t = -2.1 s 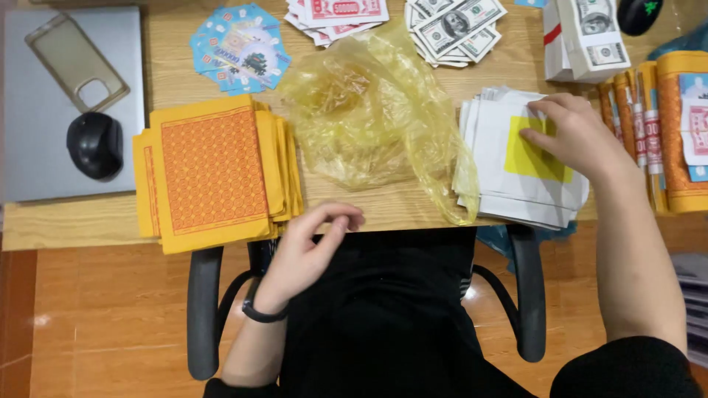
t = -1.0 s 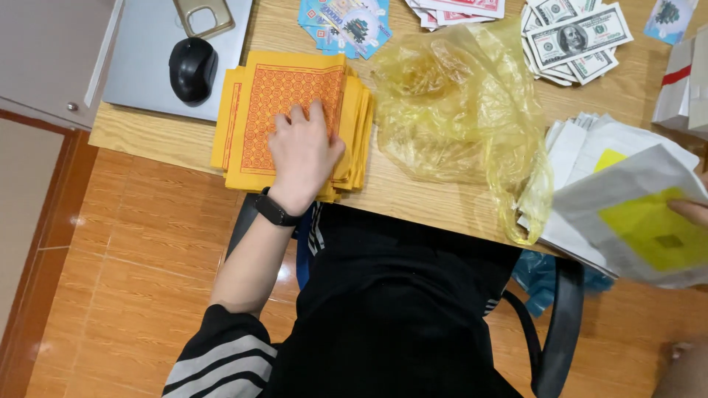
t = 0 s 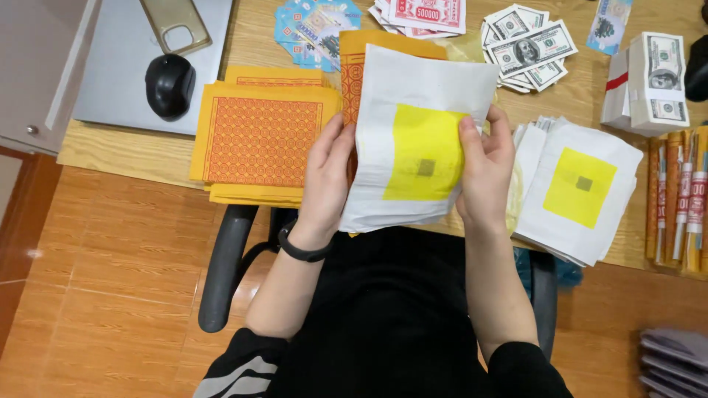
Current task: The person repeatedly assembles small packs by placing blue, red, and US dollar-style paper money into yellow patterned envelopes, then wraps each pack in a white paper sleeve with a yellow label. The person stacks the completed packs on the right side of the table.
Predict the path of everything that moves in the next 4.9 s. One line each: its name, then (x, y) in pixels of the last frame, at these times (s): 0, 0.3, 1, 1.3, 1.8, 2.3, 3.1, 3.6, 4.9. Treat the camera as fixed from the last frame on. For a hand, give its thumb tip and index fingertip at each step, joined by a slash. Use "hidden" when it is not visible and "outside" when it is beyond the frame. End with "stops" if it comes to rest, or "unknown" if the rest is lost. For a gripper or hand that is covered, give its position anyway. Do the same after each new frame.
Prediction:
white paper sheets with yellow square: (418, 144) (420, 139) (422, 146) (428, 151) (459, 235) (428, 278) (514, 259) (506, 284) (472, 174)
yellow paper sheets with red pattern: (353, 94) (362, 98) (362, 110) (385, 112) (472, 222) (496, 254) (538, 232) (512, 252) (437, 170)
left hand: (346, 130)/(343, 114) (357, 132)/(364, 120) (387, 135)/(391, 116) (394, 159)/(404, 137) (404, 231)/(429, 209) (402, 238)/(430, 221) (396, 222)/(398, 195) (424, 248)/(444, 239) (432, 182)/(432, 172)
right hand: (470, 119)/(473, 105) (470, 115)/(475, 101) (469, 120)/(475, 109) (464, 138)/(517, 93) (519, 236)/(473, 217) (554, 251)/(511, 230) (608, 244)/(558, 222) (568, 245)/(532, 231) (483, 128)/(503, 91)

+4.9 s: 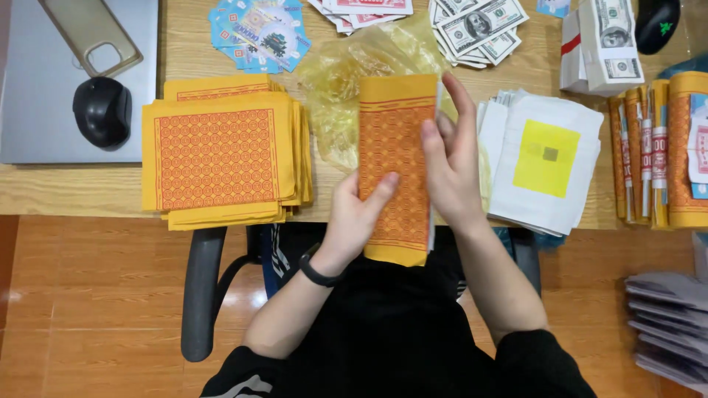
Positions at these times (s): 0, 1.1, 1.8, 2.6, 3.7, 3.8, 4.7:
white paper sheets with yellow square: (435, 166) (175, 138) (182, 137) (290, 186) (363, 163) (352, 166) (344, 144)
yellow paper sheets with red pattern: (397, 168) (149, 155) (155, 155) (231, 131) (326, 149) (315, 154) (305, 142)
blue paper money notes: (261, 33) (233, 30) (234, 32) (207, 94) (324, 164) (316, 168) (307, 151)
left hand: (396, 179)/(396, 168) (148, 167)/(155, 150) (151, 166)/(157, 150) (230, 145)/(232, 122) (313, 151)/(317, 136) (304, 155)/(308, 139) (297, 144)/(298, 124)
right hand: (437, 119)/(452, 77) (260, 51)/(256, 28) (242, 42)/(251, 11) (241, 79)/(211, 75) (445, 44)/(415, 35) (494, 24)/(474, 4) unknown

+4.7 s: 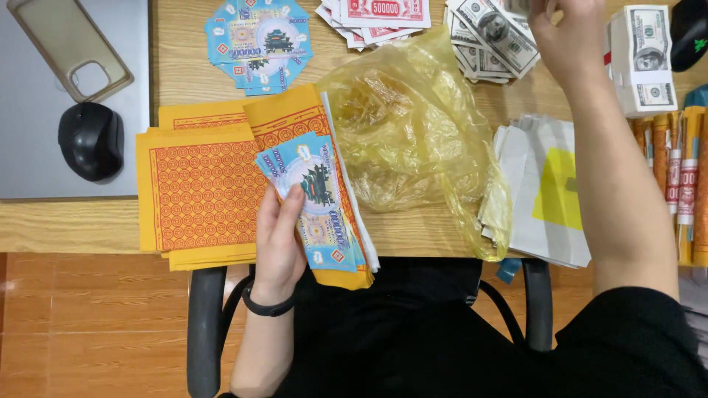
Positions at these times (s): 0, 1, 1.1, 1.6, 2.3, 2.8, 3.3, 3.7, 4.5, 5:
white paper sheets with yellow square: (351, 188) (304, 183) (301, 182) (299, 178) hidden hidden (369, 114) (365, 103) (467, 197) (352, 162)
yellow paper sheets with red pattern: (308, 186) (279, 187) (278, 186) (272, 181) (357, 174) (307, 161) (323, 162) (369, 169) (464, 227) (351, 212)
blue paper money notes: (311, 201) (275, 193) (271, 192) (269, 199) (350, 149) (294, 140) (314, 152) (365, 179) (457, 243) (332, 199)
red and white paper money note: (385, 8) (377, 5) (377, 8) (425, 9) (425, 188) (389, 142) (370, 173) (387, 194) (425, 240) (337, 228)
left hand: (299, 190)/(299, 165) (272, 190)/(280, 170) (269, 189)/(275, 174) (259, 181)/(263, 159) (336, 175)/(334, 146) (302, 172)/(289, 156) (323, 184)/(302, 151) (344, 201)/(328, 151) (446, 262)/(435, 233) (351, 234)/(348, 202)

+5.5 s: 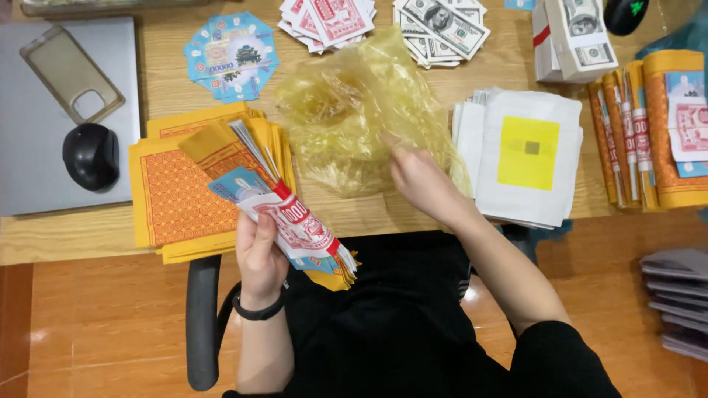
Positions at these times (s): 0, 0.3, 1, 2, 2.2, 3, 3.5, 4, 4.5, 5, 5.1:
white paper sheets with yellow square: (254, 149) (269, 150) (315, 155) (392, 183) (376, 176) (333, 166) (286, 199) (499, 88) hidden hidden hidden
yellow paper sheets with red pattern: (268, 205) (278, 204) (319, 209) (367, 231) (357, 225) (347, 187) (334, 184) (431, 154) (391, 148) (437, 172) (465, 186)
blue paper money notes: (243, 188) (254, 185) (298, 191) (355, 207) (347, 200) hidden hidden (427, 148) (392, 113) (447, 140) (477, 149)
red and white paper money note: (293, 224) (297, 224) (333, 229) (371, 250) (365, 241) (381, 220) (357, 185) (409, 184) (387, 171) (438, 193) (463, 203)
thin yellow rubber band: hidden hidden (403, 160) (408, 234) (413, 231) (382, 219) (348, 207) (401, 177) (382, 166) (428, 185) (453, 196)
left hand: (257, 217)/(257, 190) (265, 216)/(269, 193) (308, 218)/(315, 191) (357, 227)/(361, 210) (345, 221)/(351, 203) (382, 233)/(371, 224) (320, 246)/(345, 230) (315, 197)/(327, 178) (346, 186)/(336, 157) (396, 199)/(393, 162) (412, 204)/(412, 168)
right hand: (392, 166)/(385, 162) (366, 105)/(383, 108) (396, 165)/(391, 163) (412, 208)/(401, 218) (413, 209)/(397, 177) (382, 217)/(386, 212) (360, 202)/(355, 191) (426, 174)/(442, 150) (415, 164)/(392, 171) (455, 189)/(454, 152) (495, 199)/(464, 156)

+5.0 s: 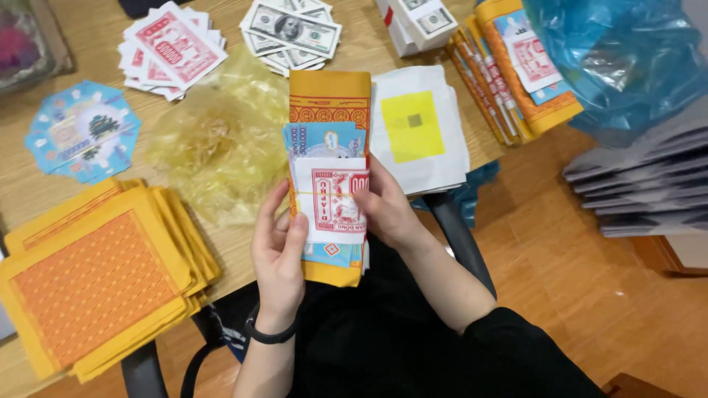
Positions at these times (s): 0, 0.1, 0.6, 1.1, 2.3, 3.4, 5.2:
yellow paper sheets with red pattern: (329, 179) (357, 184) (564, 77) (523, 59) (534, 56) (537, 63) (537, 63)
blue paper money notes: (326, 146) (355, 146) hidden hidden hidden hidden hidden
US dollar-style paper notes: hidden hidden (561, 25) (518, 30) hidden (531, 44) (531, 44)
red and white paper money note: (334, 200) (358, 202) (566, 67) (524, 53) hidden (532, 66) (532, 66)
thin yellow rubber band: (326, 195) (352, 197) hidden hidden hidden hidden hidden
left hand: (300, 219)/(286, 184) (319, 218)/(309, 182) (327, 237)/(332, 209) (318, 244)/(320, 221) (324, 249)/(335, 240) (351, 222)/(357, 191) (119, 312)/(131, 289)
right hand: (349, 190)/(340, 153) (379, 190)/(348, 156) (591, 9)/(544, 14) (503, 43)/(536, 17) (482, 60)/(498, 20) (394, 126)/(397, 113) unknown

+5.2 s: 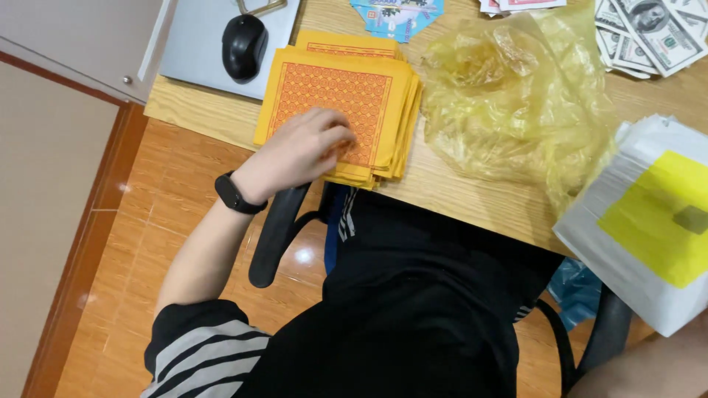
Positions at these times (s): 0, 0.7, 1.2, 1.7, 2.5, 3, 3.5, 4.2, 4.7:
white paper sheets with yellow square: hidden hidden (669, 241) (640, 279) outside (494, 215) (428, 258) (451, 262) (450, 270)
yellow paper sheets with red pattern: (332, 111) (327, 112) (553, 157) (598, 221) (632, 229) (576, 211) (488, 276) (529, 287) (526, 286)
left hand: (333, 148)/(352, 139) (327, 148)/(345, 126) (472, 124)/(487, 92) (583, 142)/(564, 142) (570, 157)/(575, 146) (446, 203)/(445, 196) (402, 234)/(408, 218) (424, 225)/(407, 213) (430, 229)/(414, 218)

